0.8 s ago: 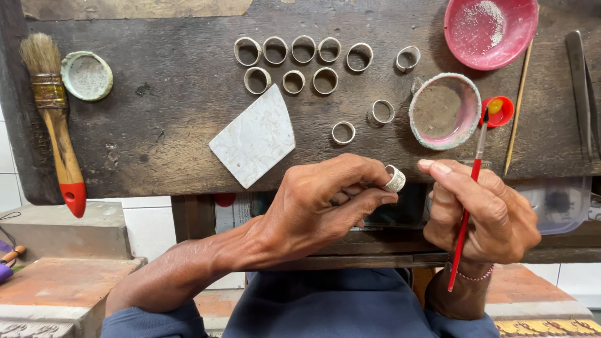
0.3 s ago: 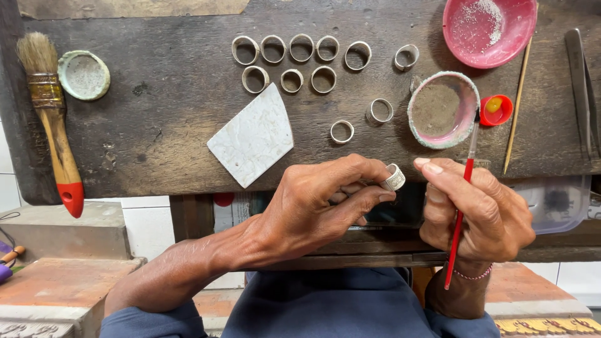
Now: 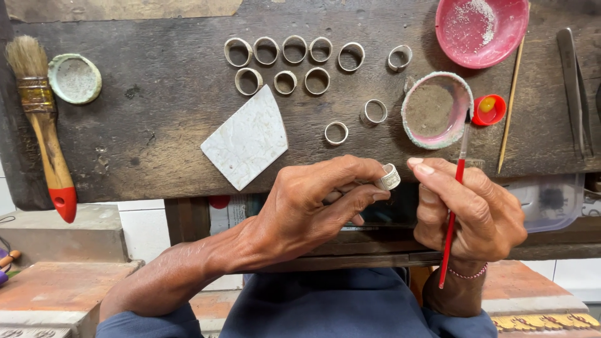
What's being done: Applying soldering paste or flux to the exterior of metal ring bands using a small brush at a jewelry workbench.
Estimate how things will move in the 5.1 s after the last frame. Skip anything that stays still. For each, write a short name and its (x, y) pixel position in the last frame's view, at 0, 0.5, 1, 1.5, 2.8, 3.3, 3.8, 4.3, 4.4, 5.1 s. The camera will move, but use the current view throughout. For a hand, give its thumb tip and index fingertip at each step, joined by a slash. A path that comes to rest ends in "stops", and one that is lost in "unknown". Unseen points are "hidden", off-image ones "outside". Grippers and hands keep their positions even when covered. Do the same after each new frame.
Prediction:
patterned silver ring band: (389, 177) (394, 179) (397, 182) (396, 184) (392, 170) (386, 153) (381, 143) stops
thin red-handled paintbrush: (455, 197) (453, 198) (447, 197) (442, 198) (465, 203) (544, 171) (518, 148) (512, 146) stops
left hand: (380, 198)/(382, 178) (379, 192)/(386, 180) (382, 192)/(391, 179) (380, 191)/(393, 174) (375, 178)/(381, 161) (368, 163)/(375, 149) (362, 153)/(369, 138) (366, 159)/(374, 144) stops
right hand: (433, 172)/(425, 172) (426, 186)/(422, 172) (416, 191)/(415, 170) (412, 192)/(411, 173) (446, 180)/(451, 169) (505, 141)/(498, 126) (490, 129)/(490, 128) (486, 129)/(488, 128) stops

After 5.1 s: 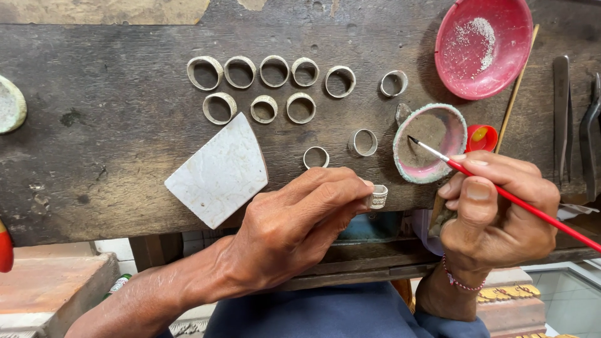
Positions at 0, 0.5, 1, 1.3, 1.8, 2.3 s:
patterned silver ring band: (377, 196) (376, 200) (374, 202) (372, 201) (370, 200) (367, 202)
thin red-handled paintbrush: (507, 194) (518, 205) (502, 268) (496, 264) (499, 263) (490, 273)
left hand: (358, 207)/(367, 191) (351, 207)/(364, 194) (355, 208)/(364, 195) (355, 209)/(363, 196) (353, 206)/(361, 198) (352, 210)/(357, 205)
right hand: (481, 174)/(482, 169) (507, 199)/(497, 190) (476, 247)/(476, 238) (469, 243)/(469, 234) (474, 245)/(474, 233) (458, 252)/(458, 239)

